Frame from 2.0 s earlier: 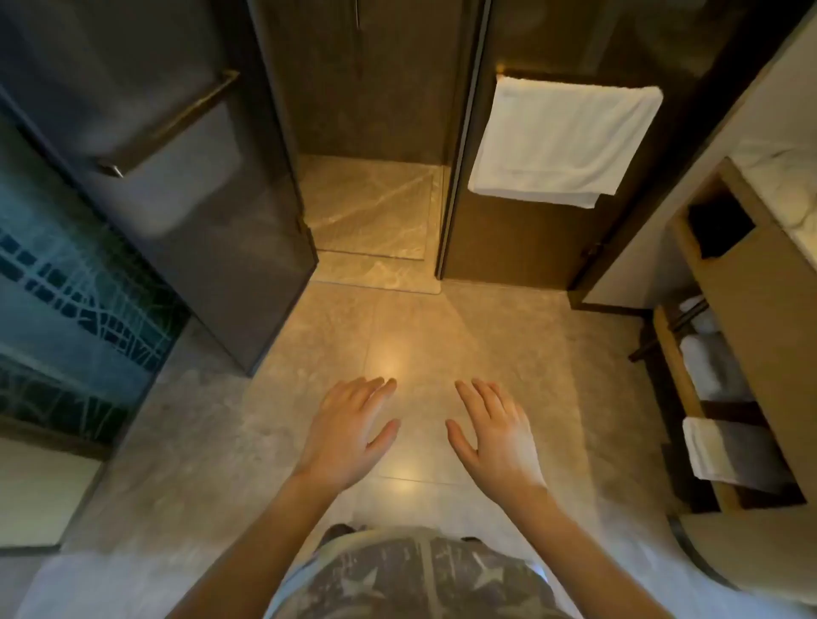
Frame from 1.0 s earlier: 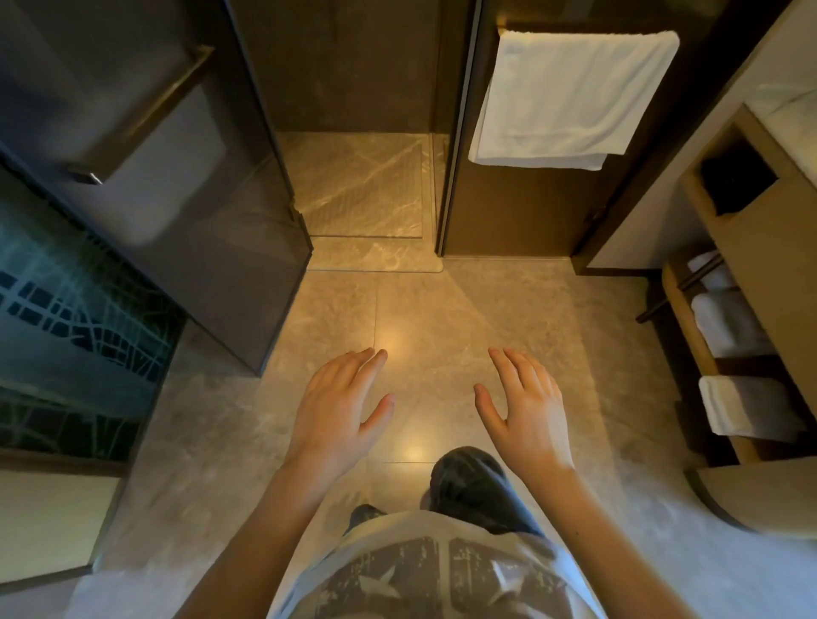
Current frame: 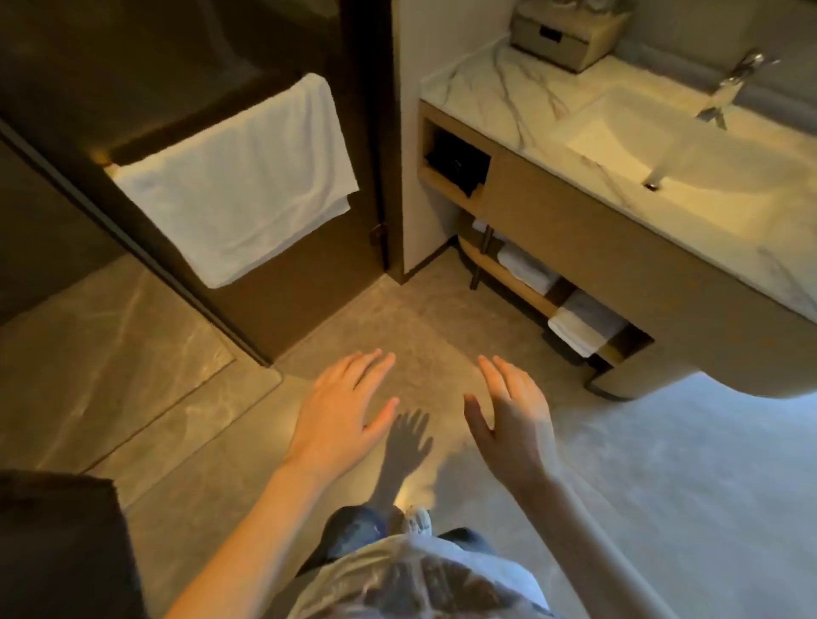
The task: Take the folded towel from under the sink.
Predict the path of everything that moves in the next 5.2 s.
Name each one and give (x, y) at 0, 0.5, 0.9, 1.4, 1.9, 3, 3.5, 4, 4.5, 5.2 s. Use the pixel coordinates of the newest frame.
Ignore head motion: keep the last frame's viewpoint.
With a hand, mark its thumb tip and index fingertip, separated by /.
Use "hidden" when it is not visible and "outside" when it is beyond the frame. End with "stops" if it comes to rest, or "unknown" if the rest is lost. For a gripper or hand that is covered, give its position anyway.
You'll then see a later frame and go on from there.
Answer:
white folded towel: (587, 322) (587, 322) (587, 322) (587, 322) (587, 322) (587, 322) (587, 322) (581, 322) (572, 338) (571, 343)
left hand: (395, 395)/(391, 356) (440, 300)/(456, 281) (483, 258)/(500, 248) (587, 295)/(593, 284) (639, 294)/(642, 280) (566, 328)/(566, 321) (550, 330)/(557, 317) (567, 318)/(570, 309) (553, 337)/(557, 327) (560, 342)/(566, 328)
right hand: (469, 396)/(481, 363) (505, 341)/(530, 334) (524, 308)/(559, 302) (651, 341)/(677, 336) (705, 316)/(721, 313) (580, 340)/(589, 338) (574, 351)/(588, 345) (590, 339)/(600, 334) (575, 358)/(587, 353) (576, 356)/(590, 346)

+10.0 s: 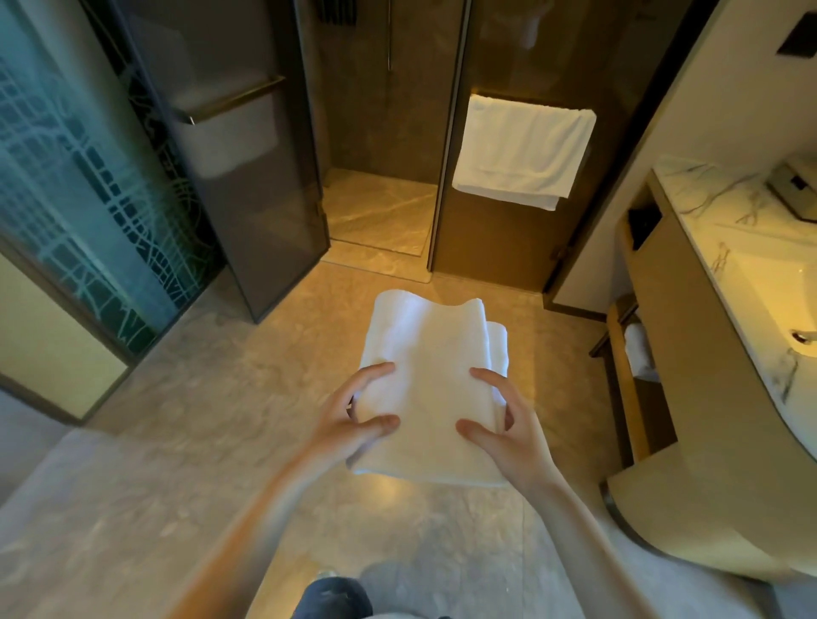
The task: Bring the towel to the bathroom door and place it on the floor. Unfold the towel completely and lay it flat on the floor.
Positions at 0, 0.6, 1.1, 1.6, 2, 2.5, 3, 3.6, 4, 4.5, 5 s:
white folded towel: (430, 388) (205, 393) (155, 326) (184, 223) (224, 180) (282, 141) (352, 150) (373, 229) (377, 282) (381, 302) (380, 303)
left hand: (399, 422)/(395, 370) (163, 426)/(171, 369) (120, 355)/(120, 306) (157, 244)/(155, 208) (201, 192)/(204, 168) (262, 155)/(268, 133) (336, 162)/(337, 147) (362, 234)/(363, 223) (369, 288)/(369, 277) (373, 303)/(373, 294) (377, 301)/(378, 292)
right hand: (459, 427)/(471, 373) (236, 440)/(246, 384) (182, 363)/(191, 316) (207, 250)/(218, 216) (241, 203)/(249, 175) (288, 156)/(301, 136) (363, 161)/(368, 145) (382, 239)/(385, 228) (385, 289)/(388, 280) (390, 306)/(397, 299) (381, 301)/(386, 294)

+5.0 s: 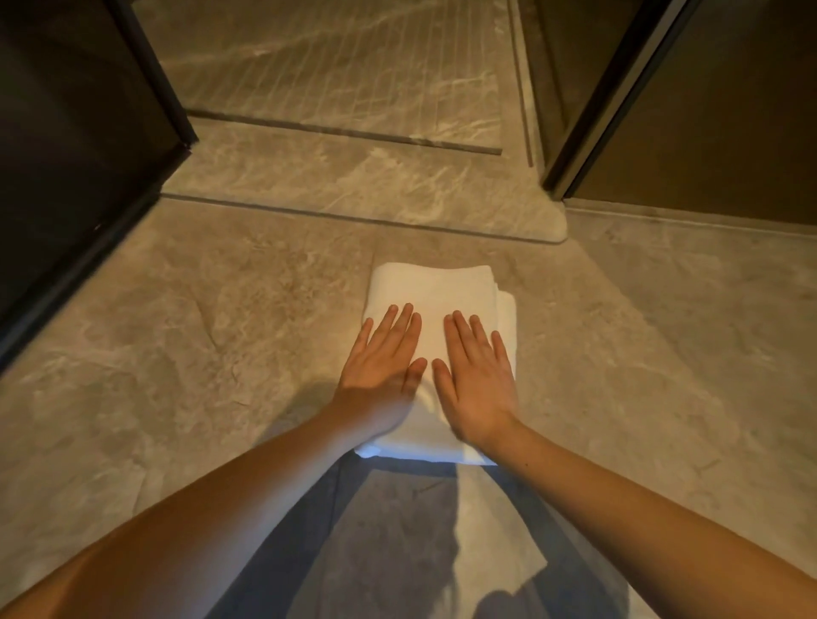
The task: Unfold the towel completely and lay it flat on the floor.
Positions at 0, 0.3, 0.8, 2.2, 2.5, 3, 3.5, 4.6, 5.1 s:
white folded towel: (435, 361) (432, 364) (442, 379) (420, 388) (418, 388) (401, 381) (373, 402) (406, 386) (395, 394)
left hand: (420, 357)/(416, 311) (420, 358)/(414, 313) (431, 385)/(426, 330) (476, 348)/(494, 315) (456, 367)/(478, 338) (374, 361)/(401, 314) (328, 364)/(339, 285) (320, 350)/(328, 300) (391, 434)/(388, 380)
right hand: (439, 357)/(451, 315) (439, 364)/(451, 319) (477, 378)/(493, 335) (466, 447)/(437, 388) (455, 449)/(434, 412) (473, 386)/(463, 352) (406, 362)/(413, 318) (475, 385)/(470, 343) (437, 394)/(422, 346)

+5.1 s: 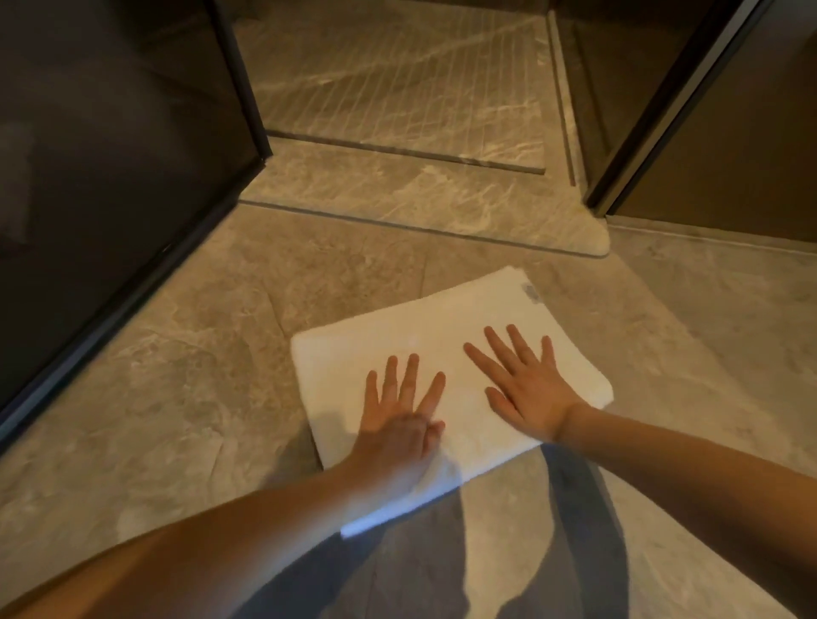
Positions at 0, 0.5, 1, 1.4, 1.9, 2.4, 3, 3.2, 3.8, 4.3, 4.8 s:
white folded towel: (447, 385) (426, 375) (421, 360) (421, 368) (420, 370) (418, 363) (417, 363) (418, 362) (461, 365) (479, 366) (479, 367)
left hand: (443, 421)/(441, 371) (398, 424)/(410, 378) (359, 482)/(382, 418) (341, 428)/(344, 419) (337, 378)/(351, 365) (338, 388)/(369, 361) (316, 370)/(338, 348) (359, 406)/(364, 368) (413, 424)/(415, 371) (404, 418)/(401, 367) (446, 435)/(456, 384)
right hand: (486, 388)/(472, 342) (424, 389)/(424, 346) (427, 367)/(423, 327) (353, 477)/(358, 436) (366, 435)/(348, 412) (372, 434)/(333, 413) (399, 407)/(357, 376) (429, 390)/(403, 343) (613, 428)/(623, 382) (671, 484)/(698, 452) (545, 429)/(560, 385)

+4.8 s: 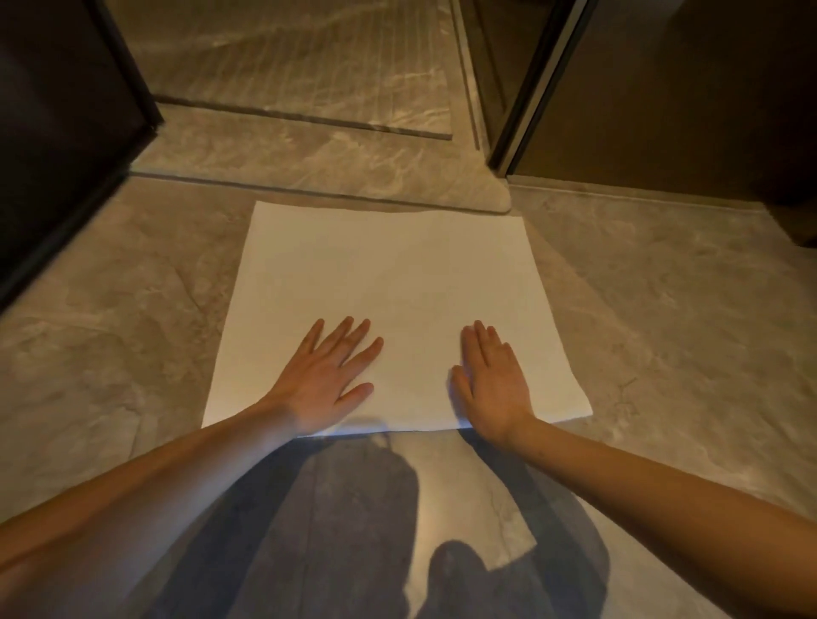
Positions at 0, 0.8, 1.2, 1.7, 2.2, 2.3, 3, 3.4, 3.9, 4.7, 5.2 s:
white folded towel: (396, 316) (343, 366) (326, 363) (210, 351) (208, 354) (206, 355) (207, 355) (208, 353) (206, 361) (189, 364) (203, 368)
left hand: (369, 381)/(377, 335) (374, 366)/(395, 330) (323, 360)/(333, 323) (202, 355)/(198, 316) (199, 356)/(194, 318) (199, 357)/(193, 318) (84, 384)/(85, 349) (61, 383)/(53, 353) (49, 385)/(43, 359) (104, 370)/(130, 311) (207, 389)/(238, 338)
right hand: (457, 363)/(469, 325) (404, 377)/(415, 326) (375, 383)/(383, 331) (269, 354)/(252, 304) (268, 355)/(250, 307) (258, 350)/(246, 303) (254, 363)/(252, 319) (254, 363)/(253, 318) (256, 363)/(253, 318) (238, 323)/(235, 290) (260, 300)/(244, 261)

